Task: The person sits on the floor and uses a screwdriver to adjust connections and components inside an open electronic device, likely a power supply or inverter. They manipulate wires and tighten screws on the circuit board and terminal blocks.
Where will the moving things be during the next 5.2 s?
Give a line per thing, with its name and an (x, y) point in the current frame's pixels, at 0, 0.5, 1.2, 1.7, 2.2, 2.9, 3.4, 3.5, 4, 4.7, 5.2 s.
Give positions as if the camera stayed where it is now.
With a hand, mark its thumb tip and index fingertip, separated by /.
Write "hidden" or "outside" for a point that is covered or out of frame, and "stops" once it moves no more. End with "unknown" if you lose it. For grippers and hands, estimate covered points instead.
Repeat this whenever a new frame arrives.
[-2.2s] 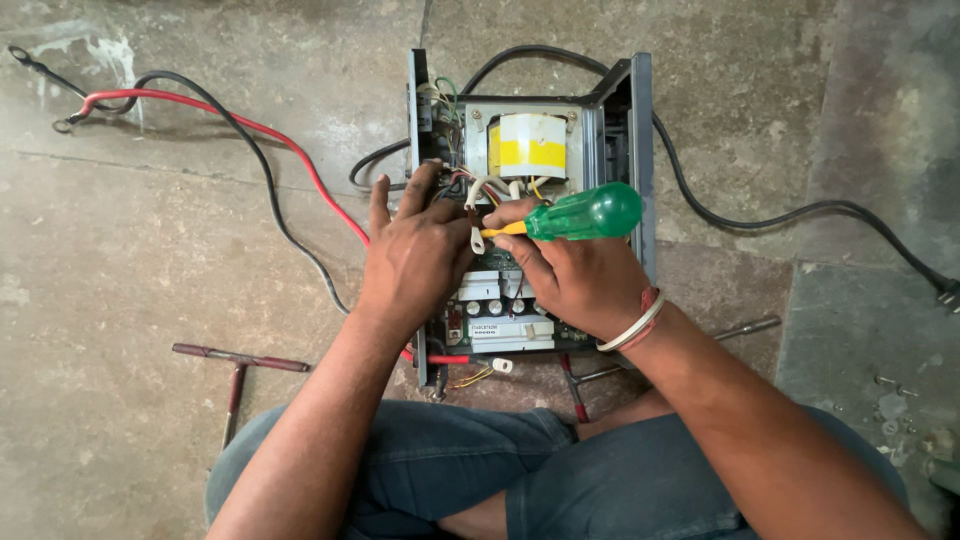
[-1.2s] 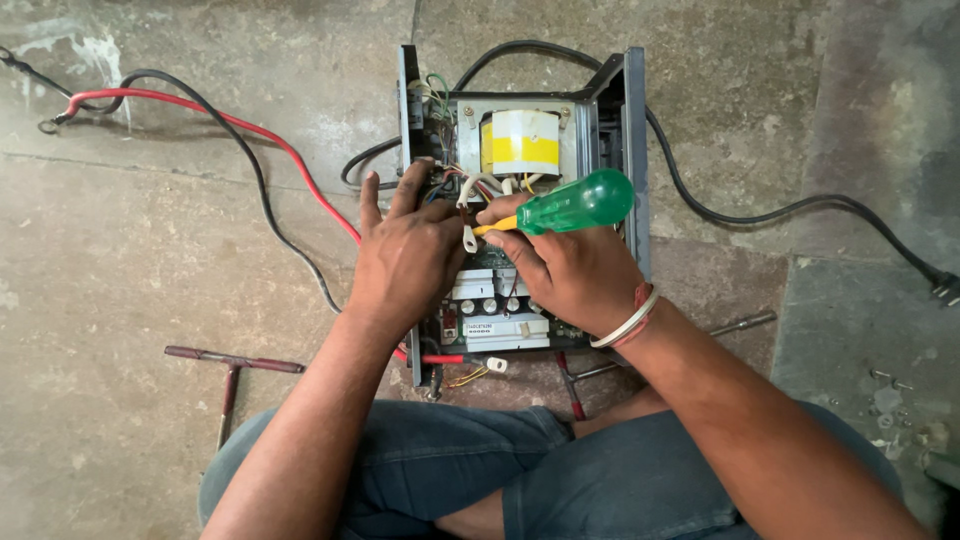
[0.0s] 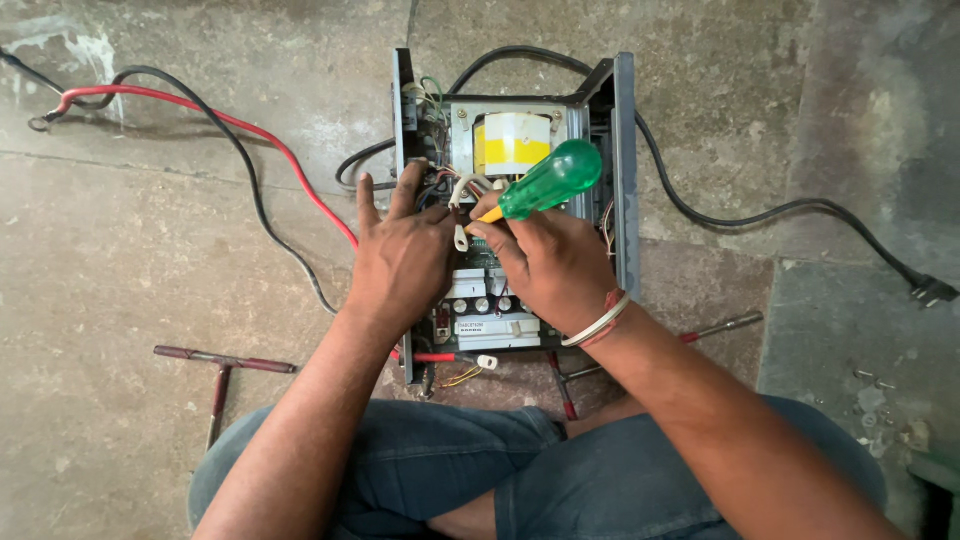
green-handled screwdriver with yellow shaft: (537, 189) (505, 221) (482, 252) (457, 228) (472, 208) (501, 212) (509, 244) (501, 248) (511, 223) (504, 237) (511, 243)
left hand: (440, 238)/(453, 218) (463, 246)/(454, 223) (459, 251)/(469, 222) (452, 251)/(459, 218) (458, 237)/(463, 208) (466, 243)/(459, 218) (470, 232)/(454, 220) stops
right hand: (477, 231)/(483, 206) (468, 248)/(472, 231) (460, 268)/(451, 247) (460, 257)/(459, 231) (444, 245)/(453, 211) (468, 257)/(443, 216) (469, 229)/(474, 174) (475, 239)/(470, 188) (478, 213)/(501, 148) (478, 226)/(460, 159) (488, 234)/(466, 161)

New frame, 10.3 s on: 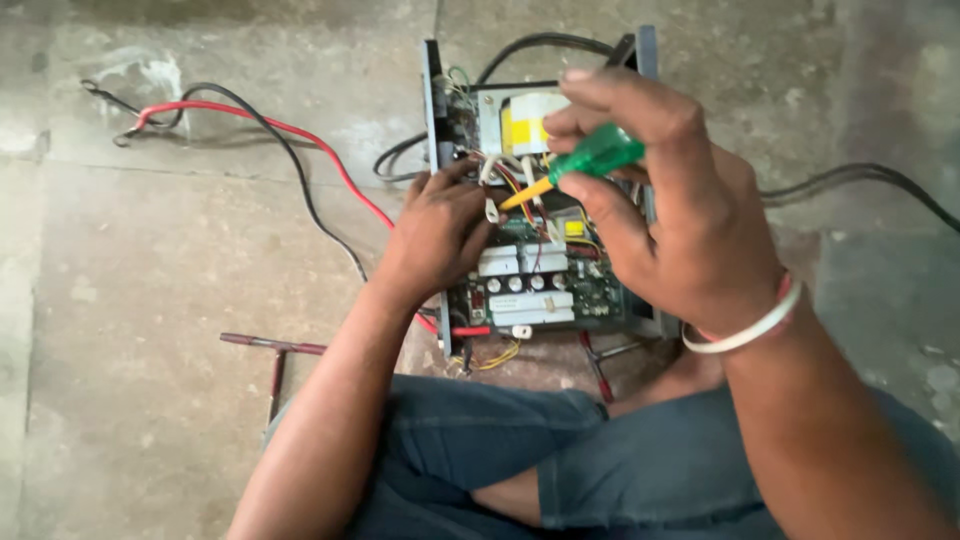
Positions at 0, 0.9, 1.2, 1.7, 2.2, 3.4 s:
green-handled screwdriver with yellow shaft: (573, 166) (573, 169) (569, 171) (565, 175) (505, 182) (494, 208)
left hand: (488, 225)/(491, 207) (487, 231)/(494, 206) (498, 228)/(485, 210) (495, 226)/(485, 212) (484, 228)/(482, 201) (485, 227)/(472, 197)
right hand: (560, 175)/(589, 87) (568, 182)/(598, 105) (568, 177)/(608, 108) (550, 185)/(590, 112) (479, 217)/(486, 126) (476, 225)/(459, 189)

